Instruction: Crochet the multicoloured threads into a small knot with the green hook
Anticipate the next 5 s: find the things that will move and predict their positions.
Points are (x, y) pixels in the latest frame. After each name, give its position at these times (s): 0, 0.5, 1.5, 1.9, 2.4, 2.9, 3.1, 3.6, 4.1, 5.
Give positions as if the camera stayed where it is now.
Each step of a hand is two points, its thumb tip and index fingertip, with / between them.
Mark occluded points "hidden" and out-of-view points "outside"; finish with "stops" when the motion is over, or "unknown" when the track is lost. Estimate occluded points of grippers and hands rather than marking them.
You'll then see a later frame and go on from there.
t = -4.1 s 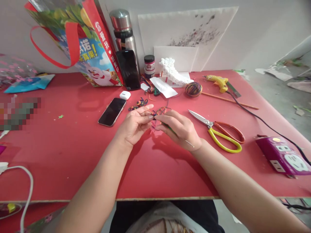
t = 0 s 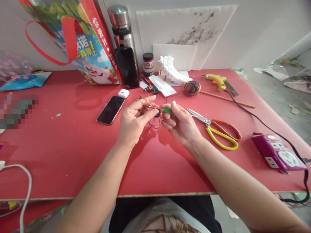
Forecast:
green-handled crochet hook: (170, 111) (169, 116) (173, 114) (176, 113) (181, 112) (185, 112) (185, 112) (186, 112) (174, 111) (175, 110)
multicoloured thread crochet piece: (158, 113) (155, 114) (154, 113) (152, 112) (152, 114) (154, 118) (153, 119) (154, 121) (161, 114) (159, 111)
left hand: (161, 110)/(157, 99) (160, 110)/(151, 95) (157, 113)/(150, 93) (156, 111)/(150, 94) (156, 113)/(152, 96) (158, 117)/(156, 99) (158, 116)/(157, 102) (159, 119)/(161, 103) (165, 114)/(156, 98) (163, 113)/(155, 97)
right hand: (169, 98)/(164, 107) (163, 110)/(158, 107) (168, 111)/(159, 106) (171, 109)/(162, 107) (174, 107)/(167, 108) (177, 107)/(170, 111) (178, 106)/(171, 110) (180, 106)/(173, 110) (172, 104)/(165, 106) (173, 104)/(163, 105)

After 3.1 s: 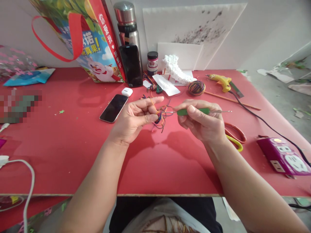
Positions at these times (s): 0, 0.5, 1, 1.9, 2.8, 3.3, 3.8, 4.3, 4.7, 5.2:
green-handled crochet hook: (193, 111) (194, 111) (181, 111) (182, 110) (177, 117) (181, 111) (182, 110) (188, 114) (197, 110) (197, 110)
multicoloured thread crochet piece: (159, 118) (159, 120) (166, 113) (165, 110) (163, 112) (164, 111) (165, 111) (171, 123) (168, 121) (168, 122)
left hand: (164, 115)/(163, 100) (165, 118)/(166, 102) (170, 113)/(162, 97) (169, 112)/(161, 96) (170, 112)/(160, 94) (168, 112)/(162, 95) (169, 111)/(162, 95) (176, 123)/(177, 107) (170, 123)/(175, 104) (170, 122)/(174, 113)
right hand: (186, 105)/(177, 109) (188, 105)/(179, 109) (178, 103)/(171, 105) (181, 103)/(169, 104) (171, 111)/(165, 106) (178, 101)/(167, 104) (181, 102)/(168, 103) (191, 88)/(177, 117) (198, 81)/(183, 114) (200, 84)/(182, 114)

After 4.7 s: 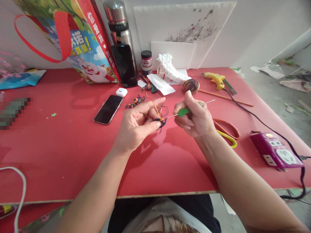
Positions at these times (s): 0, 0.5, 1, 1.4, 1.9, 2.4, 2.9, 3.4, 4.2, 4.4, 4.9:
green-handled crochet hook: (190, 109) (190, 109) (191, 109) (190, 110) (188, 111) (186, 113) (180, 119) (168, 133) (180, 126) (185, 117) (190, 110)
multicoloured thread crochet piece: (162, 122) (162, 122) (161, 121) (160, 120) (159, 119) (158, 118) (157, 117) (150, 114) (153, 115) (156, 117) (160, 124)
left hand: (164, 123)/(168, 104) (163, 122)/(167, 113) (164, 123)/(167, 105) (162, 122)/(165, 101) (161, 119)/(162, 100) (159, 119)/(160, 100) (160, 115)/(155, 101) (155, 112)/(151, 100) (153, 114)/(160, 96) (155, 119)/(167, 104) (162, 124)/(169, 105)
right hand: (189, 80)/(177, 113) (190, 83)/(175, 114) (189, 84)/(175, 113) (185, 88)/(175, 114) (182, 90)/(172, 114) (177, 94)/(170, 115) (171, 107)/(161, 119) (153, 125)/(148, 115) (164, 117)/(159, 122) (170, 109)/(166, 119) (178, 102)/(174, 113)

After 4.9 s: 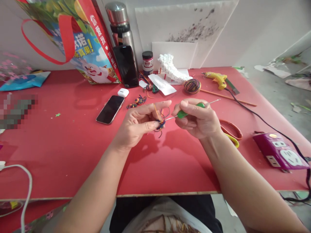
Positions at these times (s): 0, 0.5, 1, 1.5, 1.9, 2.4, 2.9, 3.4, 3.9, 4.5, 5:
green-handled crochet hook: (190, 110) (183, 112) (181, 110) (179, 112) (179, 110) (179, 111) (175, 109) (176, 112) (176, 110) (172, 109) (169, 118)
multicoloured thread crochet piece: (161, 124) (164, 117) (163, 115) (160, 114) (162, 115) (161, 114) (158, 113) (159, 115) (159, 113) (159, 112) (156, 113)
left hand: (162, 124)/(169, 106) (166, 115)/(166, 106) (164, 115)/(167, 115) (161, 115)/(166, 102) (163, 114)/(163, 104) (164, 114)/(158, 99) (159, 111)/(156, 104) (162, 111)/(160, 100) (161, 110)/(158, 103) (163, 110)/(152, 89) (160, 109)/(151, 94)
right hand: (178, 102)/(174, 114) (177, 103)/(170, 111) (174, 100)/(167, 108) (173, 102)/(165, 111) (172, 100)/(164, 109) (172, 101)/(164, 108) (169, 103)/(164, 106) (172, 108)/(169, 113) (171, 106)/(166, 106) (170, 105)/(167, 103) (162, 113)/(155, 108)

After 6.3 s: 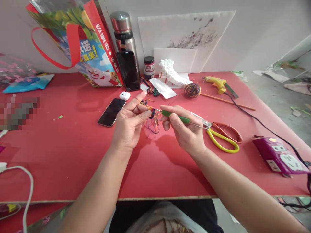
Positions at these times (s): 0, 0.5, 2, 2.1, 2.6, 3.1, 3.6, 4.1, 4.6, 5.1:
green-handled crochet hook: (175, 117) (178, 115) (186, 113) (186, 113) (178, 113) (173, 114) (172, 113) (170, 116) (173, 113) (176, 114)
multicoloured thread crochet piece: (153, 114) (152, 113) (153, 117) (153, 117) (160, 115) (157, 114) (159, 114) (157, 117) (159, 116) (157, 115)
left hand: (154, 110)/(146, 93) (153, 110)/(146, 93) (154, 114)/(153, 97) (155, 115)/(154, 98) (162, 113)/(154, 97) (158, 110)/(153, 97) (160, 111)/(153, 98) (161, 114)/(154, 96) (162, 113)/(152, 93) (158, 110)/(149, 89)
right hand: (170, 115)/(162, 107) (173, 112)/(165, 108) (180, 109)/(172, 109) (181, 108)/(173, 109) (175, 107)/(167, 107) (173, 109)/(164, 108) (173, 105)/(164, 106) (170, 104)/(159, 111) (174, 106)/(162, 106) (171, 110)/(165, 106)

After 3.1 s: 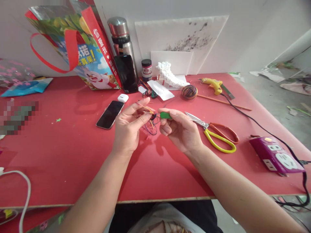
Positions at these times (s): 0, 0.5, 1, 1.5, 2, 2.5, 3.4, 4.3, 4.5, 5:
left hand: (155, 113)/(149, 100) (157, 113)/(150, 100) (158, 116)/(151, 98) (158, 115)/(149, 96) (155, 113)/(145, 92) (158, 113)/(148, 92) (157, 113)/(148, 91) (157, 113)/(147, 92) (157, 113)/(146, 91) (159, 114)/(148, 94)
right hand: (169, 111)/(161, 110) (170, 107)/(161, 108) (166, 107)/(156, 113) (170, 108)/(159, 109) (168, 112)/(162, 108) (168, 113)/(163, 107) (167, 112)/(162, 107) (169, 113)/(161, 112) (169, 113)/(162, 109) (162, 122)/(155, 108)

